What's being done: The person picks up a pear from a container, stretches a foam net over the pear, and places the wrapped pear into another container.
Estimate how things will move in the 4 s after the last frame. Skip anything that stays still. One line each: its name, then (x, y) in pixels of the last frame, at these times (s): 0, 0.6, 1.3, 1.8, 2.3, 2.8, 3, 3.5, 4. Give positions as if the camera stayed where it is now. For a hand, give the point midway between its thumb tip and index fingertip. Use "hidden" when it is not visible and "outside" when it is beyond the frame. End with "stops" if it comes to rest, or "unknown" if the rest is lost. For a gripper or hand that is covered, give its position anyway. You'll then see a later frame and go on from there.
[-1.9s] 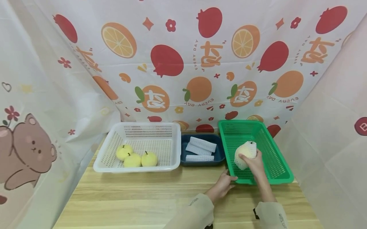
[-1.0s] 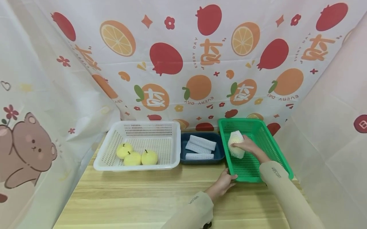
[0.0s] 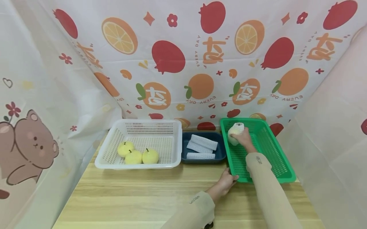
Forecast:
pear wrapped in white foam net: (236, 134) (234, 144) stops
left hand: (228, 173) (228, 173) (227, 172) (227, 171) (226, 171) (215, 167) (202, 163) (157, 149) (140, 150)
right hand: (228, 132) (224, 143) (224, 142) (224, 141) (222, 132) (210, 129) (199, 135) (175, 155) (167, 160)

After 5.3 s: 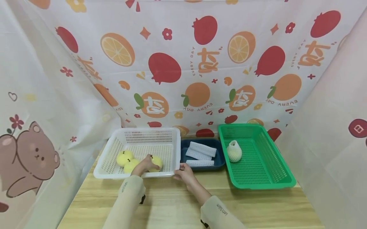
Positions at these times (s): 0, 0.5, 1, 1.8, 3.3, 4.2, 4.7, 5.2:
yellow pear: (155, 163) (156, 163) (156, 160) (176, 157) (199, 182) (202, 189) stops
left hand: (145, 162) (146, 162) (147, 158) (167, 157) (187, 184) (191, 190) (192, 190) (183, 177)
right hand: (165, 170) (165, 169) (165, 170) (173, 156) (189, 182) (192, 189) stops

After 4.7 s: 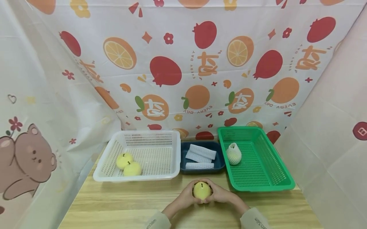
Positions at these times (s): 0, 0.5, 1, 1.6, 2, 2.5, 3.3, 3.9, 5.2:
left hand: (191, 192) (183, 179) (172, 169) (170, 168) (170, 168) (170, 167) (179, 169) (178, 169) (184, 168)
right hand: (191, 191) (192, 191) (192, 191) (196, 170) (189, 157) (187, 163) (191, 166) (192, 164) (190, 157)

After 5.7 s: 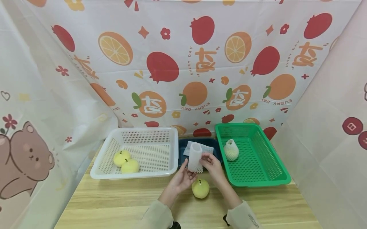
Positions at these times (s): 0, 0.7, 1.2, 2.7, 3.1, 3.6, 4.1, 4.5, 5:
white foam net: (196, 158) (195, 166) (200, 170) (201, 188) stops
left hand: (182, 163) (183, 163) (182, 164) (182, 181) (182, 181) (182, 182) (181, 181) (180, 181) (177, 181)
right hand: (191, 158) (191, 164) (195, 163) (197, 178) (198, 180) (198, 181) (198, 181) stops

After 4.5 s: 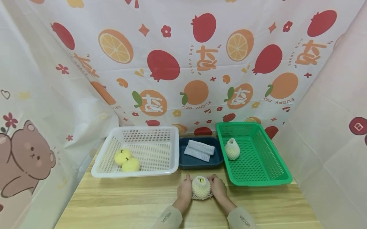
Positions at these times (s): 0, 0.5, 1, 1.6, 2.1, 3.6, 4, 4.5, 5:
yellow pear: (201, 188) (201, 188) (200, 188) (196, 167) (194, 163) (196, 160) (195, 161) (198, 161) (199, 162)
white foam net: (201, 188) (200, 190) (200, 189) (196, 167) (194, 163) (196, 160) (195, 161) (198, 161) (199, 162)
left hand: (181, 180) (178, 180) (190, 188) (182, 165) (182, 159) (186, 160) (185, 160) (186, 161) (186, 164)
right hand: (199, 180) (202, 181) (200, 183) (197, 167) (188, 167) (189, 171) (191, 171) (195, 158) (193, 160)

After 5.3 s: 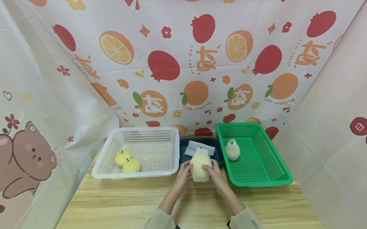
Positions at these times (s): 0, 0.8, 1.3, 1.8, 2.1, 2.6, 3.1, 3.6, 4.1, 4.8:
yellow pear: (201, 165) (197, 166) (199, 167) (199, 168) (199, 168) (201, 170) (202, 171) (211, 168) (231, 161) (247, 160)
white foam net: (201, 165) (197, 166) (199, 166) (199, 168) (199, 168) (202, 170) (202, 170) (212, 167) (232, 161) (249, 160)
left hand: (181, 163) (183, 162) (184, 166) (185, 169) (187, 169) (188, 173) (190, 173) (193, 170) (206, 175) (222, 177)
right hand: (196, 162) (198, 161) (197, 162) (195, 165) (194, 165) (195, 167) (194, 168) (204, 163) (226, 157) (244, 157)

